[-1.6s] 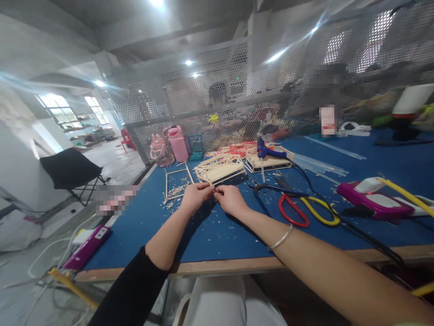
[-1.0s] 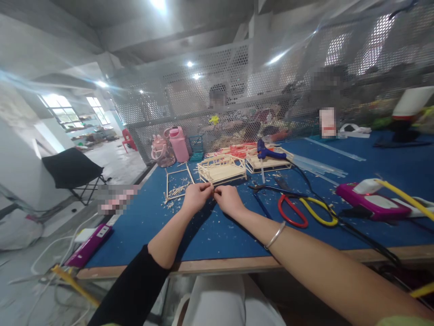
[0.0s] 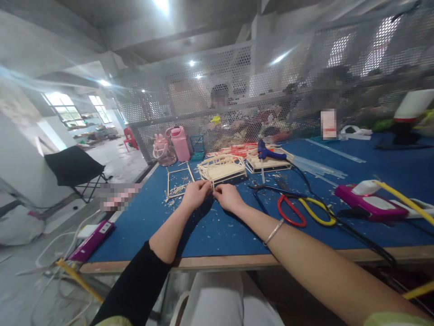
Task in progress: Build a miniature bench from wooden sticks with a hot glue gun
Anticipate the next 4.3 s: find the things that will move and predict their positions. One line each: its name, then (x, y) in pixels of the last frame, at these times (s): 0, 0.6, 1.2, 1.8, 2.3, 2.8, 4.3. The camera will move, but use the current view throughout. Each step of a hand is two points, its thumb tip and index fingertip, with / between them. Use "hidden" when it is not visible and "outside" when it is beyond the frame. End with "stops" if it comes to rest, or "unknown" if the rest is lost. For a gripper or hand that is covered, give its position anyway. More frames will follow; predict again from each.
left hand: (209, 184)/(213, 188) (186, 189)/(191, 189) (213, 192)/(215, 188) (217, 181)/(213, 183) (216, 183)/(213, 181) (217, 184)/(214, 184) (214, 184)/(211, 193)
right hand: (215, 193)/(212, 198) (215, 192)/(214, 198) (217, 186)/(218, 190) (213, 192)/(213, 196) (214, 190)/(211, 195) (213, 191)/(212, 195) (213, 194)/(210, 198)

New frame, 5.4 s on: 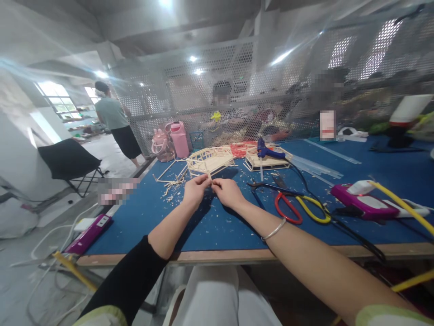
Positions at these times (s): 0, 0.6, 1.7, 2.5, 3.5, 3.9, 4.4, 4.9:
miniature wooden stick bench: (210, 161) (215, 170) (212, 166) (209, 149) (208, 162) stops
left hand: (214, 179)/(212, 176) (206, 187)/(209, 185) (200, 174)/(199, 180) (218, 161)/(215, 162) (221, 175)/(222, 174) (218, 174)/(221, 176) (219, 172)/(220, 172) (220, 172)/(219, 177)
right hand: (213, 186)/(209, 191) (230, 181)/(228, 185) (227, 164)/(229, 172) (234, 162)/(231, 164) (220, 179)/(213, 174) stops

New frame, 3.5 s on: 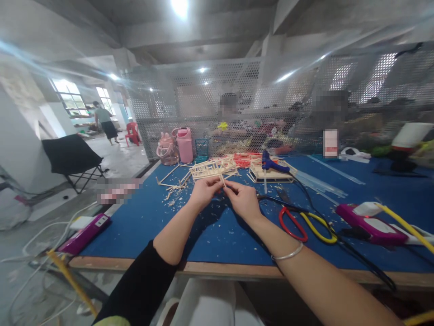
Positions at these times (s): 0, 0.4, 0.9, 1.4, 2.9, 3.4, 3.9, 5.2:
miniature wooden stick bench: (214, 169) (214, 169) (213, 169) (214, 169) (218, 177) stops
left hand: (227, 184)/(228, 182) (224, 182)/(226, 184) (225, 180)/(226, 180) (226, 180)/(224, 185) (206, 185)/(204, 186) (204, 178)/(202, 181) (199, 174)/(198, 178) (200, 180)/(194, 187)
right hand: (225, 187)/(218, 181) (225, 188)/(218, 180) (225, 188)/(219, 180) (225, 188)/(217, 180) (239, 172)/(233, 187) (250, 168)/(246, 173) (244, 173)/(238, 177) (246, 170)/(249, 170)

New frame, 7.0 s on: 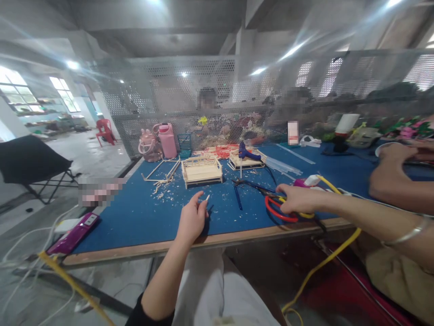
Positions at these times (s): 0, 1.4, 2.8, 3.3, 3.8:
red and yellow handled scissors: hidden (238, 201) (253, 224) (253, 223) hidden
short wooden stick: (207, 199) (227, 210) (225, 205) (232, 212) (186, 191)
left hand: (205, 200)/(205, 195) (225, 207)/(231, 212) (227, 208)/(231, 222) (230, 212)/(236, 218) (189, 193)/(188, 198)

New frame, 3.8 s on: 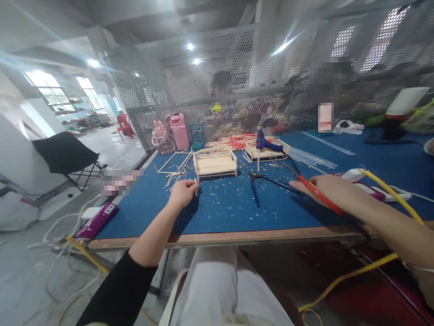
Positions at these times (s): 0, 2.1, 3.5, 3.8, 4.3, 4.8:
blue handled cutting pliers: (261, 183) (261, 183) (257, 196) (259, 188) (245, 193) (244, 195)
short wooden stick: (197, 184) (219, 190) (233, 196) (220, 186) (229, 178) (232, 180)
left hand: (200, 185)/(199, 191) (215, 192)/(217, 187) (239, 201)/(231, 212) (217, 191)/(228, 199) (224, 185)/(232, 194) (230, 185)/(236, 198)

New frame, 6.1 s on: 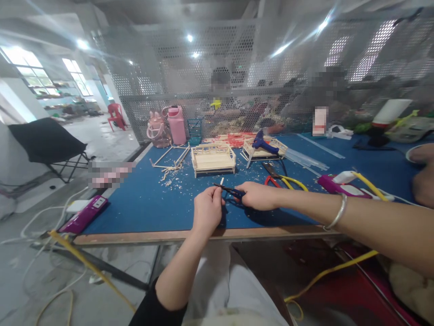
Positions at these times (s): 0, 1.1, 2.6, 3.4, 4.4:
blue handled cutting pliers: (233, 195) (237, 190) (241, 193) stops
left hand: (219, 188)/(225, 200) (192, 177)/(194, 181) (196, 176)/(195, 178) stops
right hand: (244, 205)/(241, 205) (230, 200)/(233, 173) (235, 161)/(231, 155) (237, 164)/(237, 154) (235, 169)/(233, 159)

